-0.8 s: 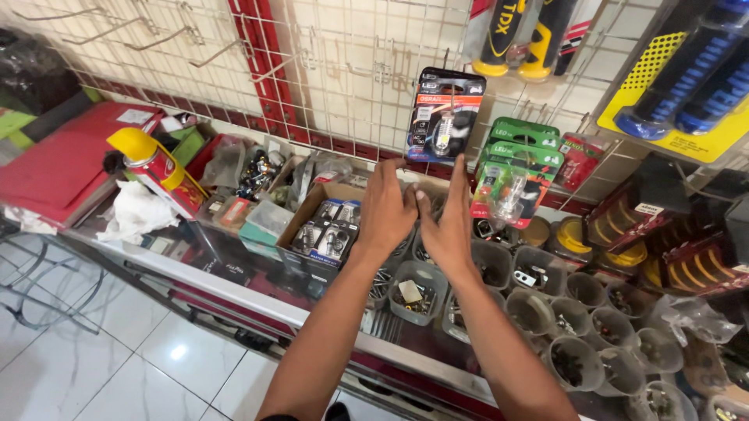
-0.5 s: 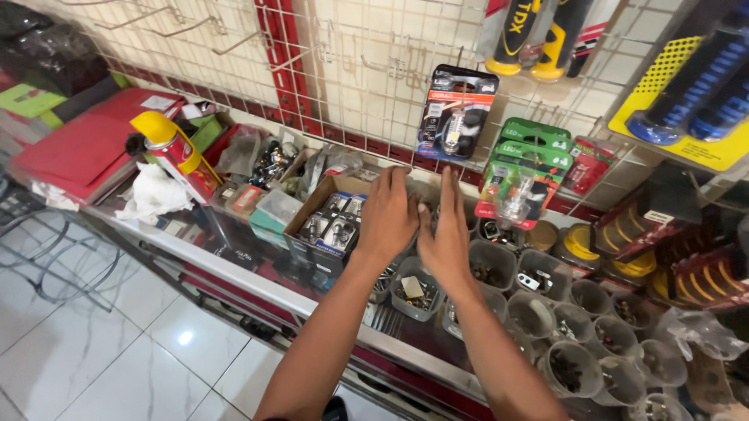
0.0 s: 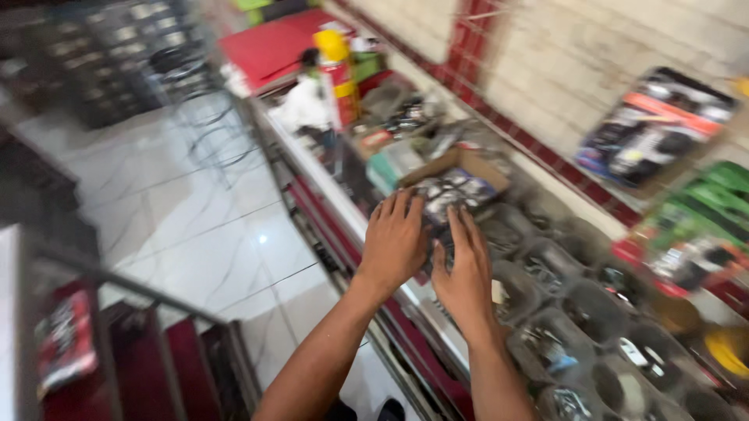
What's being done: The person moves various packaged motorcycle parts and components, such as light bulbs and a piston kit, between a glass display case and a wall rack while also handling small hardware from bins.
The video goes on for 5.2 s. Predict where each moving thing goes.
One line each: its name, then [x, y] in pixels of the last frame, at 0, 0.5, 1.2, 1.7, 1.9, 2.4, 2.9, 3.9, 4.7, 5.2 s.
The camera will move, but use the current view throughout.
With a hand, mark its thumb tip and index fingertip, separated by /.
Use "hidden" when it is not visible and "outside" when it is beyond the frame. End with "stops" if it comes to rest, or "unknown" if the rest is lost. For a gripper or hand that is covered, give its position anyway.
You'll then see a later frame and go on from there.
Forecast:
clear blister pack with green-white-red card: hidden hidden outside outside outside outside outside outside [176, 345] [294, 257]
left hand: [426, 233]/[421, 197] [227, 335]/[197, 313] outside unknown
right hand: [438, 243]/[452, 207] [254, 326]/[243, 287] outside outside outside unknown

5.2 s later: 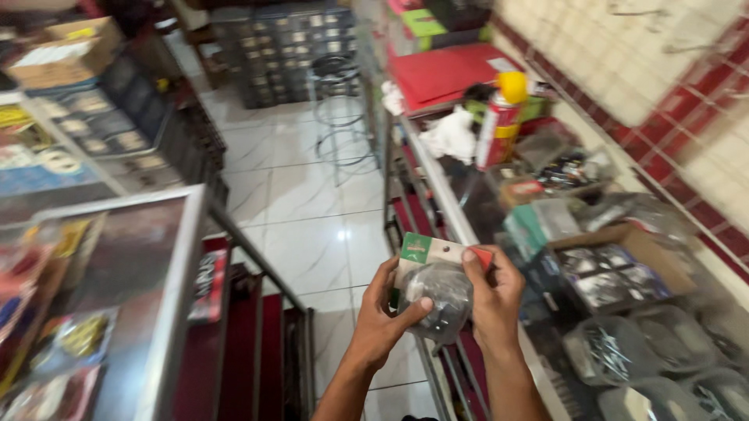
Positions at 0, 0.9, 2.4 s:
clear blister pack with green-white-red card: [438, 290] [695, 267] outside
left hand: [429, 303]/[409, 258] outside/[748, 193] outside
right hand: [468, 252]/[464, 255] outside outside

